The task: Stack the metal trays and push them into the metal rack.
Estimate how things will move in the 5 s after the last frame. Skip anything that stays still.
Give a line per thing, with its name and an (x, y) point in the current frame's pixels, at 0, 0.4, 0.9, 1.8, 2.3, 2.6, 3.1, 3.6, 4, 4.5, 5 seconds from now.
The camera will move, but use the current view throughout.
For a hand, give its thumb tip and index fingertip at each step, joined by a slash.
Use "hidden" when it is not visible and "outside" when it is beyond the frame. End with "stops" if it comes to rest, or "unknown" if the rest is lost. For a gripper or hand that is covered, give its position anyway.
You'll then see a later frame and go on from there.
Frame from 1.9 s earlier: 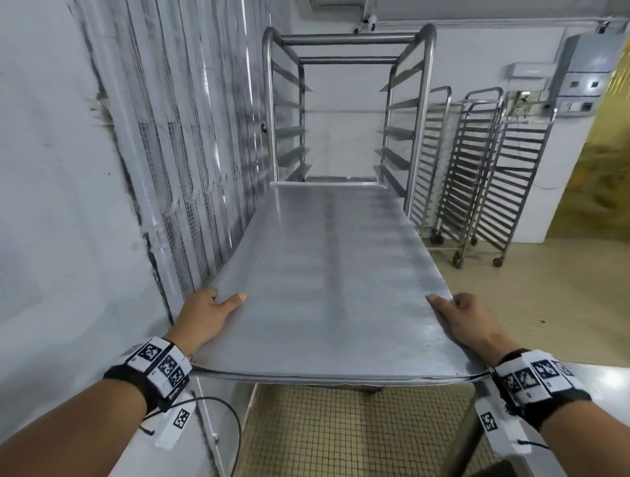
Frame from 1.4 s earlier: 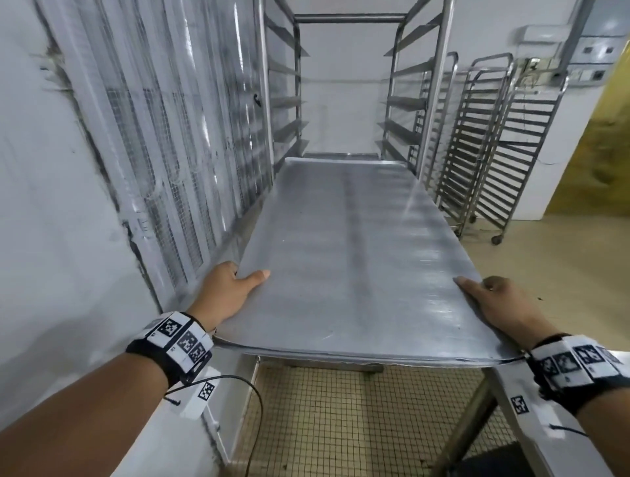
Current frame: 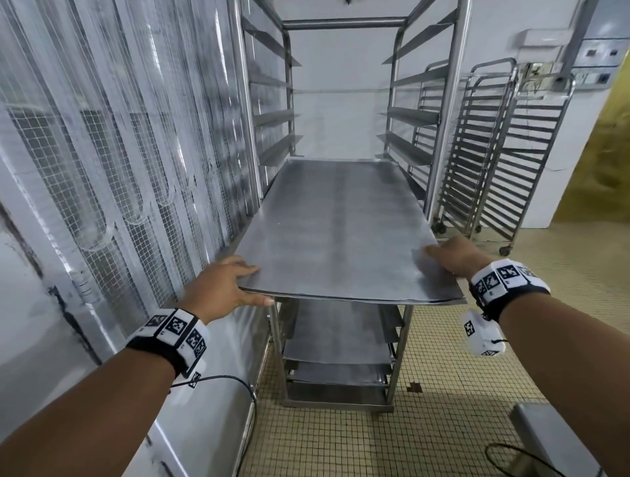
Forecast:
stack of flat metal trays: (343, 217) (335, 210) (329, 209) (342, 179) (348, 169) (345, 165) (341, 163) (339, 162) (339, 157) stops
tall wheeled metal tray rack: (343, 208) (343, 208) (343, 208) (343, 208) (343, 208) (343, 208) (343, 208) (343, 208) (342, 163) (340, 161) (339, 156)
left hand: (273, 302)/(259, 268) (275, 274)/(259, 253) (316, 270)/(315, 265) (322, 222)/(319, 220) (328, 204)/(324, 204) (328, 198)/(325, 199) (325, 194)/(322, 195) (288, 186)/(274, 181) (260, 127)/(241, 123) (256, 135)/(241, 133) (259, 134)/(249, 135)
right hand: (421, 249)/(439, 263) (373, 246)/(384, 243) (363, 269)/(367, 268) (360, 222)/(360, 219) (362, 203)/(361, 201) (361, 198)/(360, 197) (356, 195)/(354, 194) (408, 184)/(410, 188) (446, 121)/(447, 136) (438, 133)/(444, 142) (428, 132)/(434, 143)

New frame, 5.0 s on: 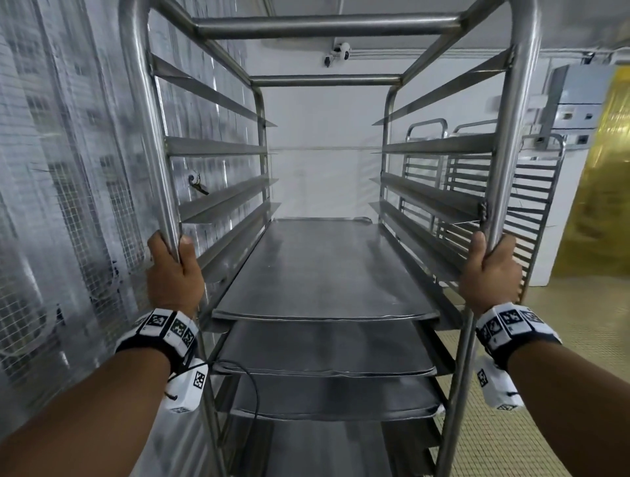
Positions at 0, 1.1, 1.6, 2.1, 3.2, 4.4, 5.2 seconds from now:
stack of flat metal trays: (323, 264) (348, 243) (338, 233) (316, 216) (311, 193) (304, 183) (309, 180)
tall wheeled metal tray rack: (327, 275) (339, 259) (334, 249) (320, 234) (312, 211) (310, 199) (310, 195)
left hand: (180, 238)/(164, 237) (242, 219)/(225, 218) (249, 211)/(232, 207) (244, 198)/(232, 197) (260, 183)/(253, 183) (270, 175)/(265, 174) (275, 173)/(271, 175)
right hand: (481, 236)/(491, 252) (471, 214)/(480, 227) (445, 204)/(453, 218) (401, 195)/(408, 205) (363, 182)/(368, 188) (347, 177)/(351, 182) (345, 176)/(349, 179)

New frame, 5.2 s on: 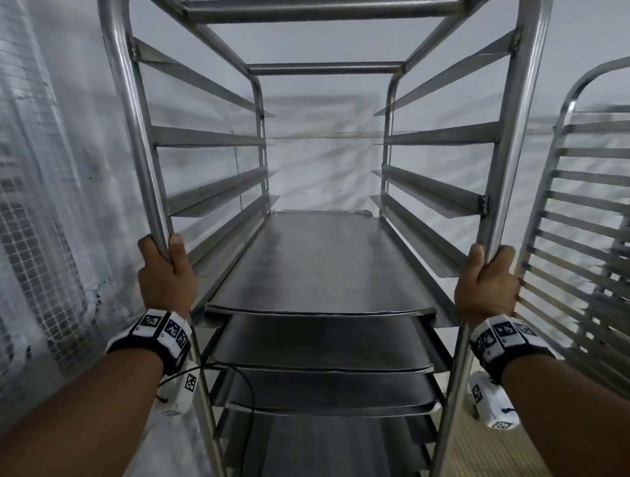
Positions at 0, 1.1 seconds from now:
stack of flat metal trays: (321, 257) (320, 244)
left hand: (170, 238)/(158, 243) (200, 225)/(185, 232)
right hand: (485, 249)/(493, 260) (452, 231)/(462, 246)

